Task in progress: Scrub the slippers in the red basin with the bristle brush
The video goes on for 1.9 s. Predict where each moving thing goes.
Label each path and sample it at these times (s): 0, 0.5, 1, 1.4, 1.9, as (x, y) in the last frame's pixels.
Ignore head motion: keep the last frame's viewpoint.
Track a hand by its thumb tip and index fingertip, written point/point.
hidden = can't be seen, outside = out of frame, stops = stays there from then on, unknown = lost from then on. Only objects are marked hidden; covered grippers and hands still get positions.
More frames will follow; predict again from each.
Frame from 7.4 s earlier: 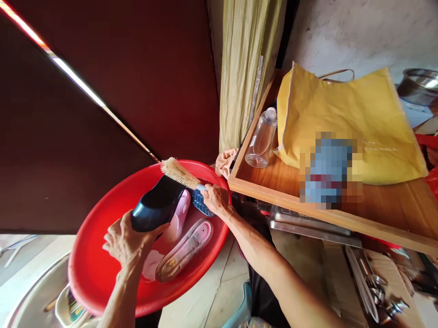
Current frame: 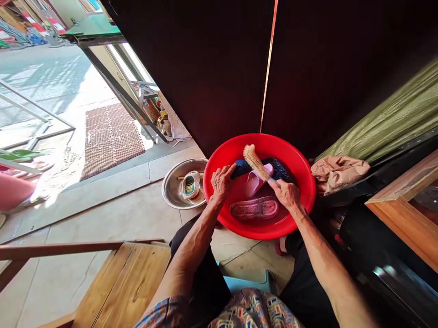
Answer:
bristle brush with blue handle: (258, 167) (275, 162) (270, 161) (269, 161) (267, 166)
dark blue slipper: (242, 168) (248, 164) (254, 164) (252, 167) hidden
right hand: (273, 181)/(277, 188) (279, 178)/(283, 189) (280, 177)/(283, 187) (282, 176)/(285, 183) (279, 182)/(284, 189)

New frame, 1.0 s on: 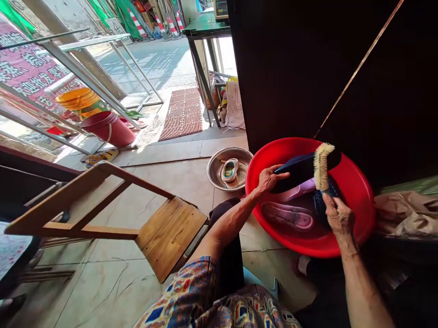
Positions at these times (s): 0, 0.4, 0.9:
bristle brush with blue handle: (322, 171) (319, 171) (314, 176)

